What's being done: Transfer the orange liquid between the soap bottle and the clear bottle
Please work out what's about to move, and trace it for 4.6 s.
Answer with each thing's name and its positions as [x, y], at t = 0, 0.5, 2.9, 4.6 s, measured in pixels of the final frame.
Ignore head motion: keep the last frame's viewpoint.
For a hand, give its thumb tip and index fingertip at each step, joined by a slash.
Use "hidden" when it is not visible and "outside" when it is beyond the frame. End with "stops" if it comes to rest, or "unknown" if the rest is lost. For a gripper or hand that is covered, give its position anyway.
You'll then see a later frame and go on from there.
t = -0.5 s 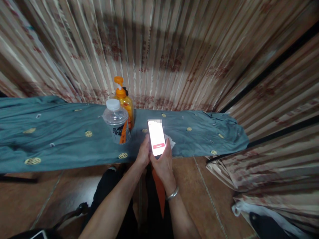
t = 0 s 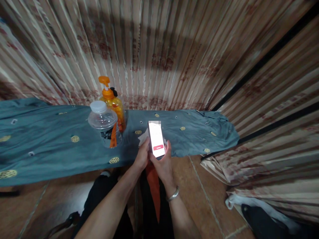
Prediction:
smartphone: [174, 139] [194, 138] [219, 129] [219, 129]
white bottle cap: [98, 106] [98, 106] [98, 106] [106, 113]
left hand: [151, 133]/[154, 133] [149, 138]/[152, 136] [142, 142]/[141, 139] unknown

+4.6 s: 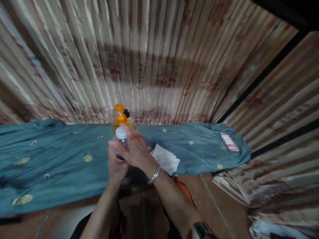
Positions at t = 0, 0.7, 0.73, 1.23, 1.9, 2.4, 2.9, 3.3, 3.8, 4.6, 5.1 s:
clear plastic bottle with orange strap: [120, 147] [125, 149] [125, 149] [126, 149] [123, 149] [119, 149] [117, 149] [116, 150] [115, 149] [120, 148] [122, 147]
white bottle cap: [121, 133] [127, 135] [127, 135] [126, 134] [124, 133] [122, 133] [122, 133] [122, 133] [121, 132] [135, 134] [183, 158]
right hand: [104, 143]/[113, 126] [112, 140]/[120, 130] [111, 140]/[122, 128] [115, 140]/[117, 125] [112, 138]/[117, 125] [110, 141]/[112, 121] [109, 141]/[108, 120] [111, 140]/[109, 119] [115, 136]/[111, 125] [128, 137]/[124, 127] [179, 155]/[179, 153]

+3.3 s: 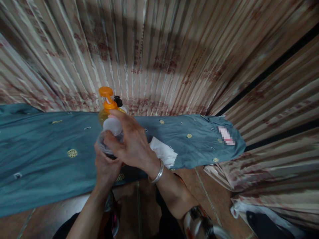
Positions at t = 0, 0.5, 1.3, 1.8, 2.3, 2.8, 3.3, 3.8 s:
clear plastic bottle with orange strap: [107, 143] [106, 143] [111, 142] [114, 141] [114, 141] [116, 141] stops
white bottle cap: [112, 125] [111, 124] [129, 128] [181, 152] [186, 149] stops
right hand: [97, 135]/[93, 107] [102, 130]/[97, 115] [120, 131]/[115, 119] [177, 149]/[176, 147] [183, 148]/[182, 145] [168, 145]/[167, 139] [137, 135]/[136, 128] [101, 116]/[107, 107]

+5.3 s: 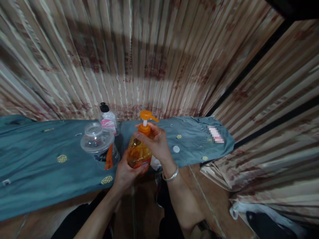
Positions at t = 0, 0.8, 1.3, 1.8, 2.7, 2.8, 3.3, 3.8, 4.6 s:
orange soap bottle: [140, 151] [143, 154] [142, 154] [142, 154] [142, 154] [143, 154] [143, 154] [143, 153] [146, 153]
orange pump dispenser top: [145, 123] [144, 122] [147, 123] [145, 123] [145, 124] [146, 124] [147, 125] [147, 124] [177, 114]
left hand: [147, 162]/[135, 150] [149, 165]/[139, 151] [148, 165]/[138, 151] [148, 165]/[138, 151] [147, 166]/[138, 151] [147, 166]/[138, 151] [147, 167]/[138, 152] [147, 167]/[138, 152] [148, 169]/[140, 153]
right hand: [125, 134]/[135, 131] [134, 134]/[142, 126] [135, 136]/[144, 128] [133, 135]/[143, 129] [134, 137]/[142, 130] [133, 136]/[144, 130] [133, 136]/[143, 130] [134, 137]/[142, 131] [172, 117]/[166, 113]

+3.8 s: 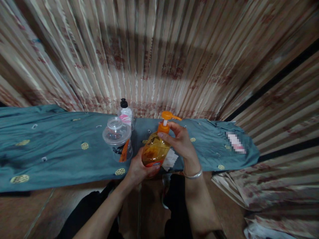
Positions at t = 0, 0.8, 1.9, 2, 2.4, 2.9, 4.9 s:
orange soap bottle: [156, 151] [160, 151] [161, 153] [160, 152] [160, 149] [160, 146] [103, 160]
orange pump dispenser top: [165, 122] [202, 114] [264, 100] [272, 99] [195, 116] [180, 132] [184, 135]
left hand: [159, 165]/[150, 149] [160, 168]/[153, 150] [160, 166]/[153, 149] [160, 165]/[152, 149] [158, 164]/[151, 148] [160, 165]/[154, 149] [125, 169]/[111, 156]
right hand: [151, 133]/[158, 129] [196, 117]/[187, 113] [258, 95]/[253, 100] [274, 93]/[264, 102] [189, 117]/[187, 113] [183, 134]/[175, 133] [120, 156]/[135, 136]

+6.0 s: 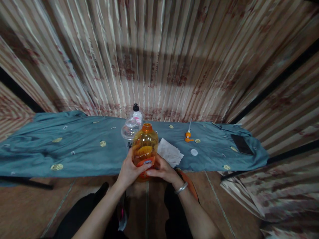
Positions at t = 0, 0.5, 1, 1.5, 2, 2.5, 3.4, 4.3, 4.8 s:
clear plastic bottle with orange strap: [130, 133] [130, 133] [131, 136] [130, 136] [135, 145] [153, 149] [139, 133] [144, 134] hidden
orange soap bottle: [145, 151] [176, 139] [170, 135] [172, 138] [175, 136] [175, 136] [175, 136] [174, 131] [172, 131]
left hand: [151, 162]/[140, 147] [132, 151]/[121, 145] [134, 144]/[129, 141] [135, 143]/[130, 141] [146, 162]/[135, 154] [157, 170]/[148, 152] [124, 142]/[136, 139] [128, 142]/[131, 140] unknown
right hand: [145, 171]/[142, 155] [165, 153]/[169, 146] [162, 147]/[170, 142] [164, 150]/[173, 140] [165, 161]/[175, 143] [139, 161]/[150, 135] [171, 133]/[190, 119] [164, 140]/[173, 133] [164, 142]/[172, 132]

